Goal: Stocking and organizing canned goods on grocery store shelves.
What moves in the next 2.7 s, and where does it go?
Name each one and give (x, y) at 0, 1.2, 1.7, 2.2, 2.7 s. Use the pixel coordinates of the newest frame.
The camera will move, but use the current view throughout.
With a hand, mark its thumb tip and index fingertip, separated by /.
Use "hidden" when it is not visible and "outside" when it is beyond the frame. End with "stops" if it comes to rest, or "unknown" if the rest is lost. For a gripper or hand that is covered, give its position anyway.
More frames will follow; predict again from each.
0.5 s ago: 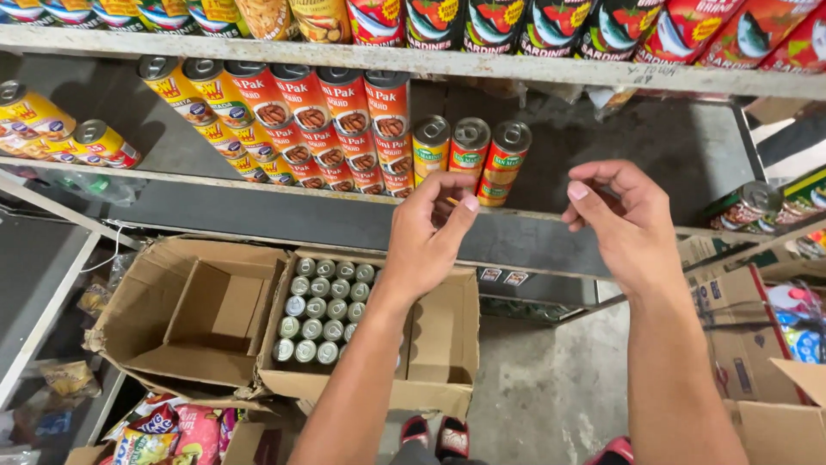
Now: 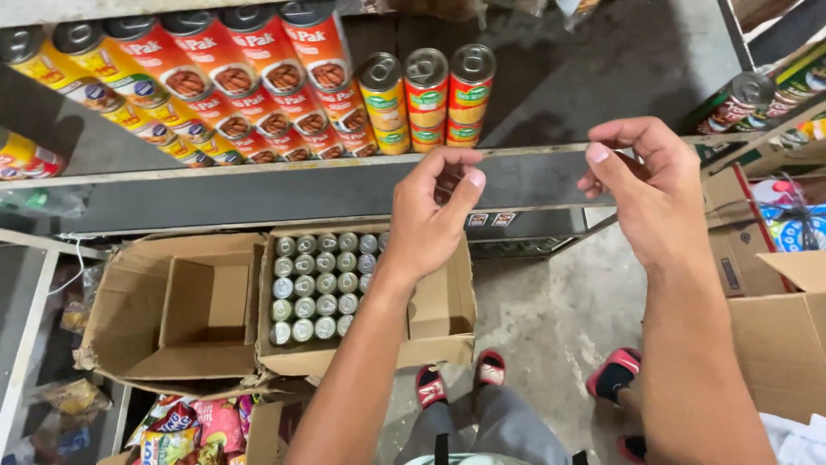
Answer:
silver-topped sardine can with green and red label: (737, 102) (744, 120) (466, 241) (377, 269) (399, 266)
gold-topped sardine can with green and yellow label: (805, 72) outside (538, 233) (429, 273) (438, 290)
left hand: (481, 175)/(477, 159) (752, 134)/(729, 90) (480, 247)/(464, 207) (393, 280)/(385, 249) (407, 283)/(401, 254)
right hand: (595, 147)/(596, 135) (800, 112)/outside (541, 232)/(549, 195) (434, 275)/(435, 247) (430, 284)/(441, 272)

